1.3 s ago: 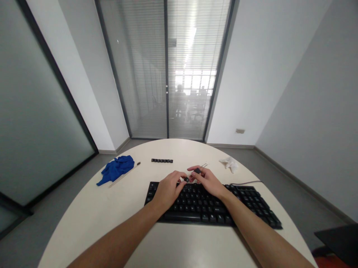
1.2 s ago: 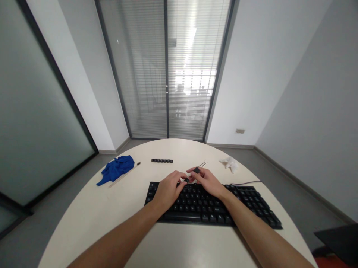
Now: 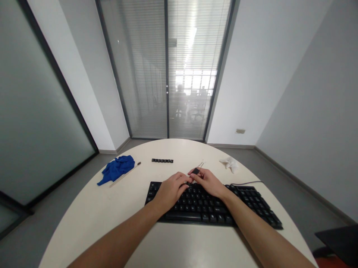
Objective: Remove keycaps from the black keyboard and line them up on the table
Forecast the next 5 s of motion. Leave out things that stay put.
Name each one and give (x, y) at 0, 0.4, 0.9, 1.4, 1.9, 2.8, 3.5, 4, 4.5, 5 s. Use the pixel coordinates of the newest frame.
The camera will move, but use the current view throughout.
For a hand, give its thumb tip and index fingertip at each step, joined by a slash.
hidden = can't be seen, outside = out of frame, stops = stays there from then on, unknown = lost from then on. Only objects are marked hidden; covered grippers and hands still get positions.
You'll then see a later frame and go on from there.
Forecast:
black keycap: (187, 182) (185, 179) (178, 171) (178, 161) (176, 161) stops
left hand: (188, 185)/(192, 183) (185, 182)/(191, 178) (177, 173)/(178, 170) (178, 162)/(179, 160) (175, 162)/(177, 157) (176, 165)/(178, 160) (182, 181)/(184, 185) (184, 182)/(186, 185) stops
right hand: (191, 175)/(188, 175) (192, 171)/(189, 172) (191, 172)/(189, 172) (191, 172)/(189, 173) (191, 171)/(190, 173) (193, 169)/(189, 173) (191, 178)/(191, 184) (193, 174)/(190, 177) (194, 171)/(189, 172) (191, 174)/(186, 174)

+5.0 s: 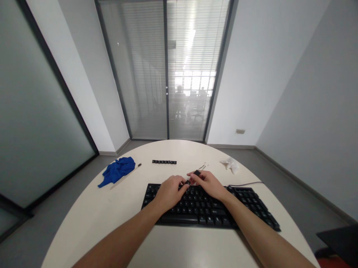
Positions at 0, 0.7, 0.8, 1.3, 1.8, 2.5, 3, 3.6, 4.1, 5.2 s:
black keycap: (187, 182) (188, 182) (188, 181) (187, 181) (188, 183) (183, 181) (180, 175) (180, 163) stops
left hand: (187, 185)/(186, 186) (187, 186)/(188, 180) (187, 186)/(189, 181) (187, 184)/(189, 180) (189, 187)/(192, 183) (183, 183)/(185, 180) (180, 177)/(180, 174) (180, 164)/(181, 162) (179, 164)/(180, 162) (170, 165)/(170, 167)

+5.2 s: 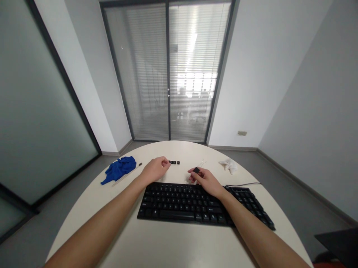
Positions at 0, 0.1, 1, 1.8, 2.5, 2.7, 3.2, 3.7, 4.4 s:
left hand: (169, 164)/(169, 166) (165, 174)/(162, 177) (155, 198)/(158, 195) (154, 200)/(158, 202) (152, 202)/(154, 199) (152, 202)/(156, 200) (152, 200)/(155, 200) (154, 192)/(159, 186) (158, 196)/(160, 181)

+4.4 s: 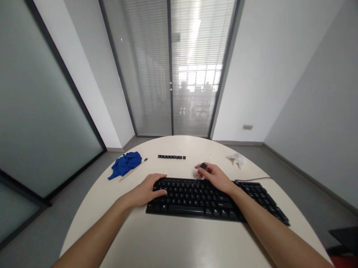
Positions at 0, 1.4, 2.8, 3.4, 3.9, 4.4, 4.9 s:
black keyboard: (214, 199) (209, 198) (200, 196) stops
left hand: (166, 192)/(167, 176) (177, 214)/(184, 185) (195, 187)/(195, 178) (195, 185)/(195, 179) (193, 181)/(194, 178) stops
right hand: (198, 168)/(195, 168) (205, 172)/(202, 176) (196, 174)/(195, 178) (198, 170)/(198, 177) (197, 172)/(193, 175) stops

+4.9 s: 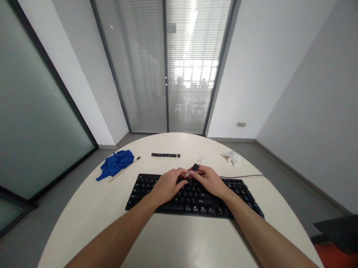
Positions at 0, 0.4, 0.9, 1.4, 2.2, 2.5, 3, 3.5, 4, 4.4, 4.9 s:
black keycap: (187, 179) (187, 177) (187, 179) (187, 179) (188, 180) (188, 180) (186, 176) (183, 157) stops
left hand: (187, 182)/(189, 175) (187, 180)/(188, 175) (188, 182)/(191, 177) (188, 181)/(191, 180) (189, 182)/(193, 181) (189, 183)/(193, 181) (186, 178)/(189, 176) (182, 158)/(182, 156) stops
right hand: (191, 172)/(188, 174) (190, 173)/(186, 173) (191, 172)/(187, 171) (191, 172)/(188, 174) (191, 172)/(188, 172) (191, 172)/(189, 173) (195, 167)/(192, 165) (194, 168)/(190, 167) stops

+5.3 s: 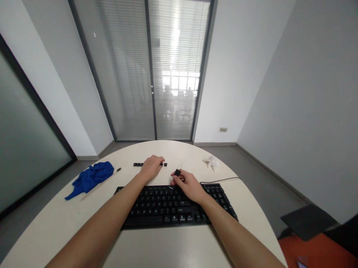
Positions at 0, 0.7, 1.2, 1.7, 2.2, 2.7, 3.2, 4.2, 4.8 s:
left hand: (161, 166)/(165, 162) (165, 166)/(167, 165) (164, 166)/(167, 163) (169, 184)/(171, 178) (168, 190)/(169, 187) stops
right hand: (173, 176)/(170, 175) (173, 176)/(171, 176) (173, 176)/(171, 175) (177, 172)/(174, 174) (176, 178)/(173, 180) (172, 182)/(171, 187) (174, 178)/(171, 179) (173, 179)/(170, 179) (172, 184)/(170, 180)

